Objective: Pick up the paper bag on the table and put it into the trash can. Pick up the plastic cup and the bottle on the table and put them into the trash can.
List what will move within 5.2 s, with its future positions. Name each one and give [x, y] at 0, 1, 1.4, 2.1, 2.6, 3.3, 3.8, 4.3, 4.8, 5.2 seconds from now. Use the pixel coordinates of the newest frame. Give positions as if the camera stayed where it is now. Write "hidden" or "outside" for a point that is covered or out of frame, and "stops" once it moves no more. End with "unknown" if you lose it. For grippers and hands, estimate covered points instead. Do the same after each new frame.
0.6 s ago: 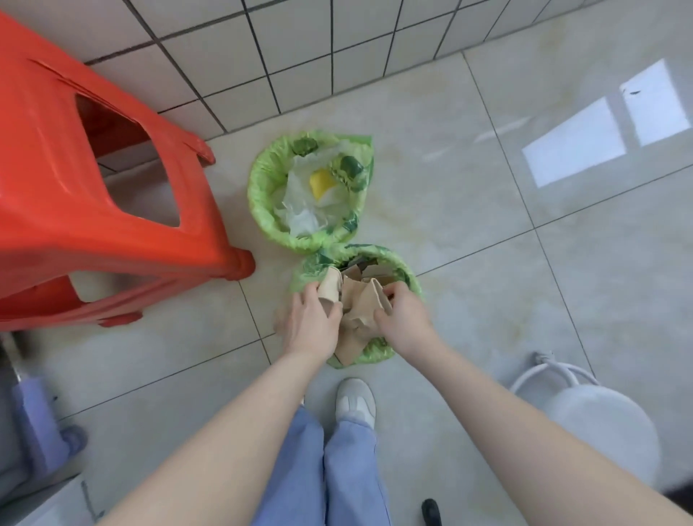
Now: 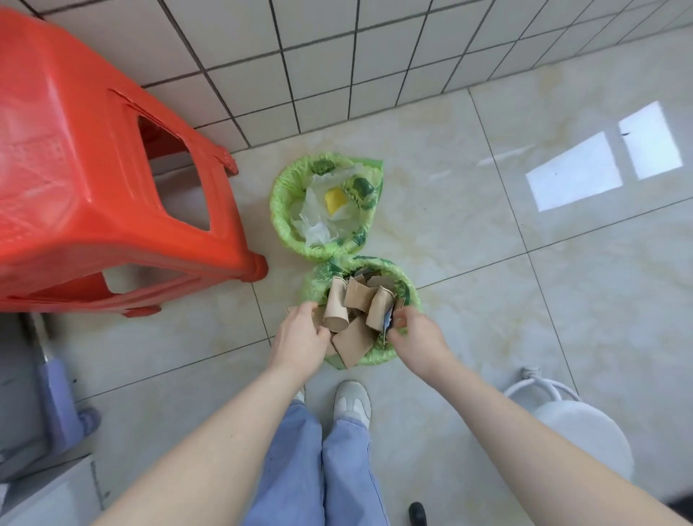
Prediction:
clear plastic cup with straw: hidden hidden hidden hidden hidden hidden hidden hidden [236, 119] [284, 187]
clear plastic bottle with red label: hidden hidden hidden hidden hidden hidden hidden hidden [422, 178] [355, 215]

